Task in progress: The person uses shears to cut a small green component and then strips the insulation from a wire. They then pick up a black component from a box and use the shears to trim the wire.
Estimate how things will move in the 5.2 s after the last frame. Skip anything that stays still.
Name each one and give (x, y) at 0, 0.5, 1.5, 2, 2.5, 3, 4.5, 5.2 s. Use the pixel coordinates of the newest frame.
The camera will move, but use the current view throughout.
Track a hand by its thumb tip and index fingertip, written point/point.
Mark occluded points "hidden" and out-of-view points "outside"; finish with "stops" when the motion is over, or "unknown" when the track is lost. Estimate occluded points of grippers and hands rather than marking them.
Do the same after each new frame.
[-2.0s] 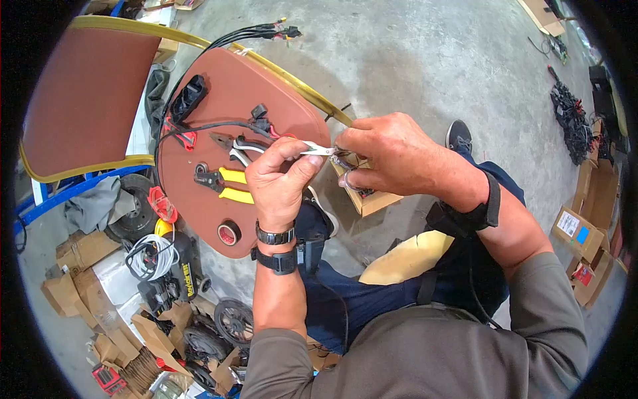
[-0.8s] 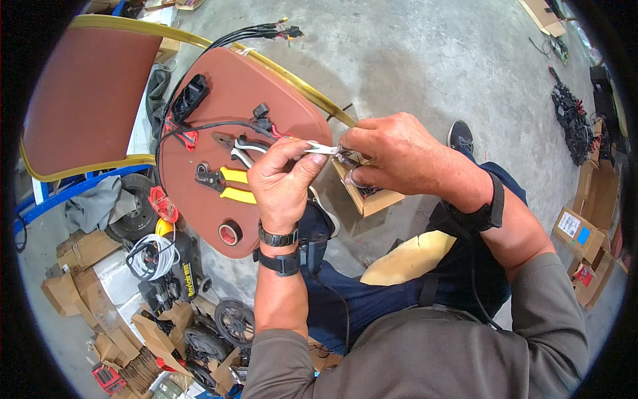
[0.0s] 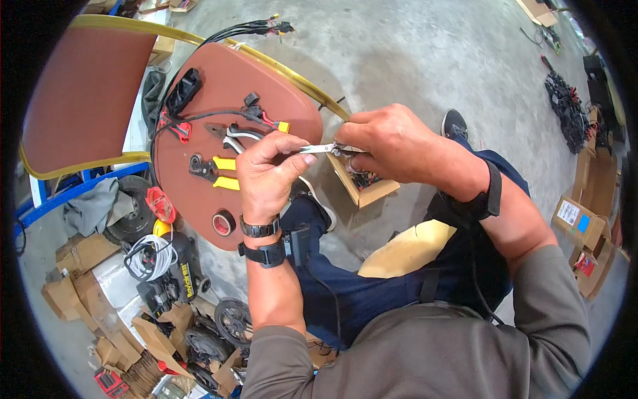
small silver metal shears: (337, 149) (340, 156) (341, 152) (335, 153) (336, 148) (340, 144) (328, 111) (328, 111)
small green component with wire: hidden hidden (312, 157) (311, 151) (307, 147) (309, 151) (291, 106) (287, 106)
left hand: (312, 159)/(306, 145) (314, 166)/(309, 155) (317, 166)/(309, 153) (315, 160)/(307, 148) (313, 154)/(307, 145) (316, 158)/(308, 147) (284, 115)/(290, 109) (287, 116)/(289, 109)
right hand: (358, 164)/(350, 145) (360, 168)/(357, 153) (359, 160)/(359, 147) (354, 161)/(353, 144) (355, 156)/(355, 140) (357, 149)/(354, 136) (344, 129)/(342, 110) (344, 131)/(344, 109)

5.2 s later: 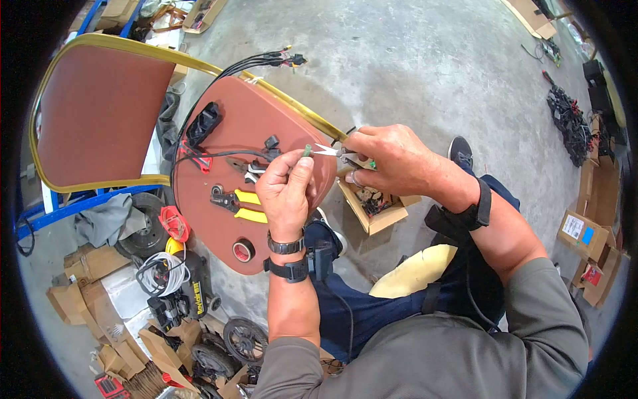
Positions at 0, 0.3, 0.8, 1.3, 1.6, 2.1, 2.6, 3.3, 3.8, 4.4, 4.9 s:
small silver metal shears: (343, 155) (342, 155) (336, 160) (331, 166) (331, 166) (331, 165) (332, 167) stops
small green component with wire: (307, 151) (303, 151) (306, 154) (313, 160) (315, 161) (315, 160) (315, 164) (311, 166) hidden hidden (310, 166)
left hand: (307, 160)/(309, 153) (302, 159)/(304, 151) (303, 163)/(302, 150) (309, 171)/(310, 158) (311, 171)/(310, 158) (311, 171)/(312, 158) (314, 172)/(314, 162) (312, 175)/(311, 163) (311, 175)/(308, 162) (307, 174)/(310, 166) (312, 176)/(308, 163)
right hand: (358, 174)/(357, 153) (357, 177)/(355, 153) (349, 184)/(352, 161) (342, 189)/(345, 169) (342, 191)/(344, 166) (341, 191)/(344, 165) (343, 194)/(346, 171) (349, 191)/(345, 170) (355, 188)/(350, 172) (354, 188)/(349, 172) (349, 195)/(347, 176)

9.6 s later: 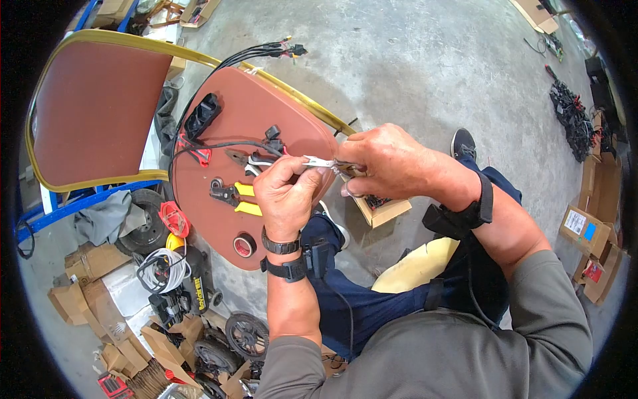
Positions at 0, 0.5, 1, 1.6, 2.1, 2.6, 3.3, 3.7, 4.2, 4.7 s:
small silver metal shears: (337, 166) (338, 164) (336, 163) (336, 165) (336, 173) (342, 188) (347, 181) (350, 182) (374, 191) (382, 168)
small green component with wire: (309, 161) (309, 161) (309, 160) hidden hidden hidden (318, 182) (323, 183) (329, 185) hidden
left hand: (316, 171)/(312, 162) (317, 171)/(313, 163) (315, 169)/(311, 160) (315, 171)/(310, 162) (314, 180)/(309, 168) (320, 195)/(316, 184) (329, 193)/(323, 182) (330, 193)/(325, 184) (330, 195)/(331, 181) (331, 191)/(330, 179)
right hand: (354, 186)/(349, 165) (359, 179)/(357, 163) (355, 185)/(351, 163) (360, 182)/(355, 165) (359, 185)/(356, 173) (358, 205)/(354, 187) (365, 189)/(363, 178) (369, 189)/(365, 179) (394, 200)/(389, 187) (395, 185)/(397, 169)

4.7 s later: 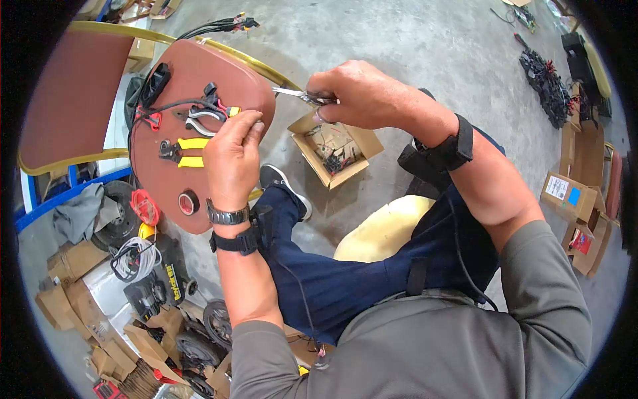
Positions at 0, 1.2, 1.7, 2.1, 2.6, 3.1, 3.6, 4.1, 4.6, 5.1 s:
small silver metal shears: (307, 97) (290, 80) (284, 79) (269, 79) (260, 91) (256, 98) (253, 95) (254, 98) (257, 97) (264, 101)
small green component with wire: hidden (260, 128) (246, 103) (234, 92) (217, 96) (220, 96) (231, 96) (234, 99) (237, 97) (240, 102)
left hand: (257, 126)/(256, 114) (264, 131)/(265, 115) (230, 114)/(229, 102) (230, 102)/(225, 89) (214, 104)/(208, 92) (214, 103)/(221, 91) (225, 102)/(231, 90) (230, 104)/(236, 94) (234, 105)/(239, 93) (236, 108)/(241, 97)
right hand: (323, 113)/(324, 98) (309, 98)/(309, 85) (295, 95)/(293, 80) (280, 96)/(279, 80) (269, 115)/(266, 90) (272, 118)/(267, 93) (269, 111)/(263, 91) (271, 120)/(259, 93) (276, 112)/(273, 95) (283, 118)/(274, 97)

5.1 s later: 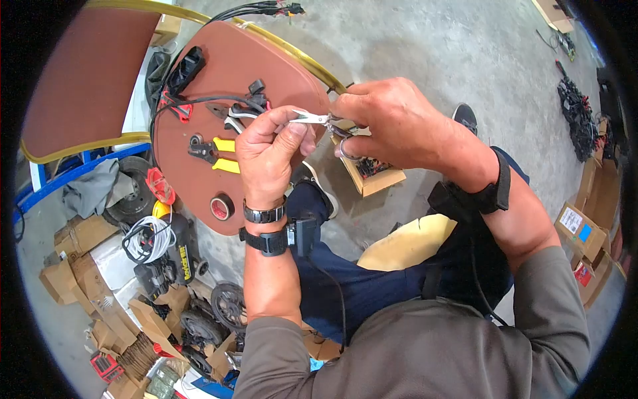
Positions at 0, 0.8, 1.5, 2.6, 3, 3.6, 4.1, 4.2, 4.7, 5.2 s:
left hand: (297, 125)/(303, 111) (300, 119)/(309, 110) (305, 129)/(304, 114) (304, 133)/(309, 124) (304, 132)/(306, 123) (308, 131)/(302, 118) (307, 130)/(305, 116) (307, 130)/(306, 117) (306, 131)/(308, 120) (312, 136)/(304, 124)
right hand: (350, 144)/(343, 119) (361, 136)/(362, 118) (352, 153)/(356, 126) (360, 142)/(358, 124) (357, 145)/(357, 125) (356, 147)/(358, 126) (360, 143)/(362, 126) (360, 142)/(362, 125) (360, 142)/(362, 125) (355, 153)/(359, 127)

